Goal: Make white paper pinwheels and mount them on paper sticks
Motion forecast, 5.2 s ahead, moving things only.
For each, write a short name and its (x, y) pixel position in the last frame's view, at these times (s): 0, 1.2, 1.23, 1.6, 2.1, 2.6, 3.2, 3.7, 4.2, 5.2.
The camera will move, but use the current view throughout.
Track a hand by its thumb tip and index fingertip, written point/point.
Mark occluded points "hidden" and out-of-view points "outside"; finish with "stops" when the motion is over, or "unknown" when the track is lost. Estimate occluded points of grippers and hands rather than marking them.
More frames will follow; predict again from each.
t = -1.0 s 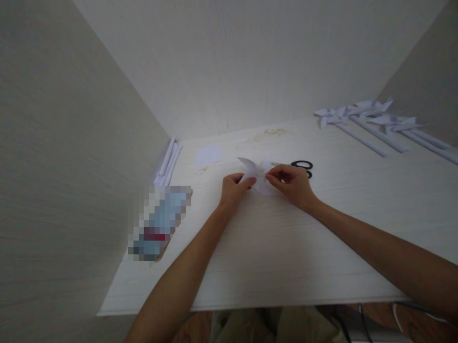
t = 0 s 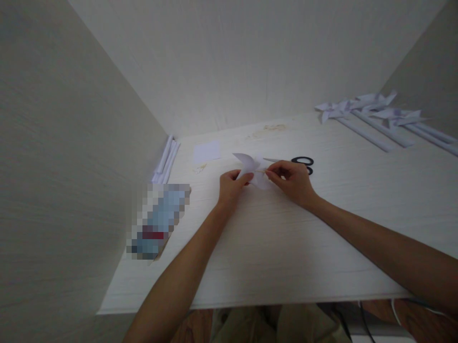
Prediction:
right hand: (267, 173)/(268, 175) (265, 175)/(263, 178) stops

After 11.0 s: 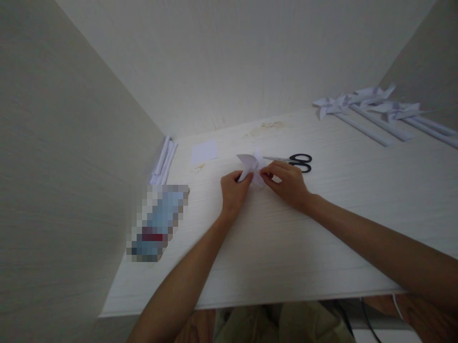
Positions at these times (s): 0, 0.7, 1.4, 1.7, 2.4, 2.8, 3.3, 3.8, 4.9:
white paper pinwheel with toothpick: (252, 168) (253, 171) (257, 174) (257, 174) (258, 175) (258, 177) (258, 177) (260, 178) (260, 181)
left hand: (252, 174)/(253, 179) (255, 177)/(255, 184) (258, 180)/(256, 187) (257, 180)/(254, 189) (255, 180)/(256, 187) (257, 181)/(259, 188) stops
right hand: (264, 174)/(260, 177) (265, 168)/(261, 168) (266, 165)/(262, 163) (268, 164)/(263, 163) (267, 165)/(263, 164) (265, 167)/(262, 166) (265, 167)/(262, 167) (267, 165)/(266, 163) (265, 168)/(262, 168)

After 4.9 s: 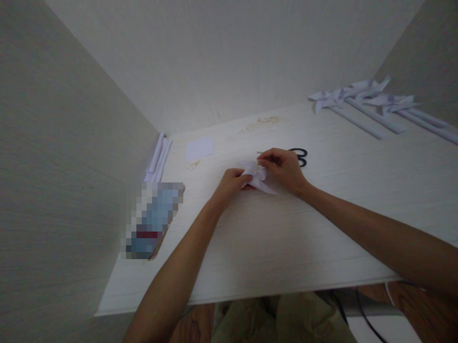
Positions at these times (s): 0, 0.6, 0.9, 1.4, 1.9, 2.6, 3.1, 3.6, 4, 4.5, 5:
white paper pinwheel with toothpick: (256, 175) (249, 168) (249, 167) (249, 167) (248, 163) (254, 153) (260, 156) (255, 163) (257, 168) (258, 167) (252, 159)
left hand: (252, 179)/(255, 181) (248, 171)/(252, 174) (248, 171)/(251, 179) (248, 171)/(252, 179) (248, 171)/(254, 172) (242, 174)/(249, 154) (255, 179)/(255, 152) (248, 165)/(253, 160) (253, 169)/(251, 162) (251, 167)/(251, 160) (244, 162)/(252, 161)
right hand: (261, 163)/(258, 162) (260, 163)/(259, 162) (260, 163)/(260, 163) (261, 166)/(257, 169) (260, 164)/(257, 167) (257, 167)/(256, 171) (261, 164)/(262, 171) (263, 166)/(260, 173) (265, 169)/(258, 175) (263, 170)/(259, 177) (259, 166)/(258, 172)

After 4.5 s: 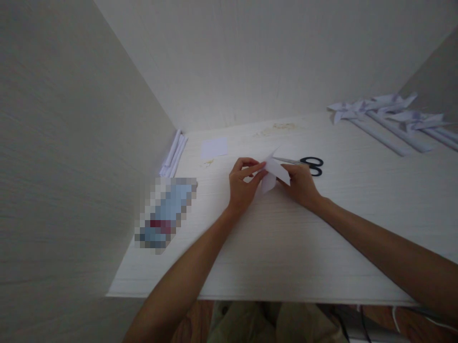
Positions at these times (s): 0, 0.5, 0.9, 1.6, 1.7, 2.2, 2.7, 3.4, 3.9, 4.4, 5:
white paper pinwheel with toothpick: (273, 171) (269, 163) (267, 162) (264, 165) (263, 164) (262, 163) (260, 165) (262, 170) (264, 174) (264, 177) (264, 179)
left hand: (267, 171)/(268, 164) (261, 165)/(269, 165) (271, 172)/(267, 166) (257, 165)/(257, 176) (256, 163)/(252, 180) (255, 165)/(252, 180) (256, 166)/(257, 179) (258, 173)/(264, 172) (259, 176)/(261, 178) (259, 179)/(262, 180) (262, 182)/(263, 184)
right hand: (278, 175)/(273, 181) (275, 171)/(273, 176) (274, 173)/(271, 177) (270, 176)/(266, 181) (270, 176)/(267, 180) (271, 175)/(269, 179) (273, 174)/(270, 180) (275, 170)/(268, 173) (273, 172)/(265, 176) (272, 175)/(265, 179) (270, 178)/(266, 182)

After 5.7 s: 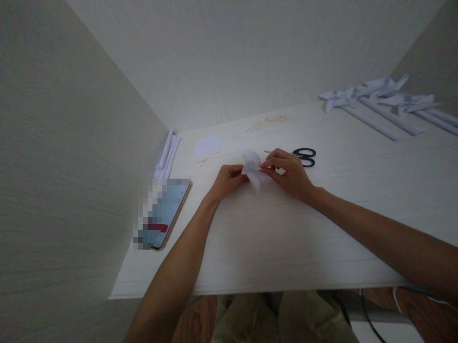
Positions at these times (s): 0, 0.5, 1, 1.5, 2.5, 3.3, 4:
white paper pinwheel with toothpick: (253, 169) (256, 173) (255, 170) (241, 160) (228, 152) (231, 152) (237, 150)
left hand: (250, 176)/(254, 178) (253, 177)/(258, 180) (253, 174)/(256, 179) (245, 169)/(247, 166) (233, 161)/(228, 160) (232, 158)/(234, 163) (245, 160)/(244, 164)
right hand: (263, 170)/(262, 172) (261, 173)/(259, 177) (261, 170)/(260, 171) (276, 153)/(274, 154) (274, 153)/(274, 155) (272, 156)/(272, 159) (259, 166)/(257, 166)

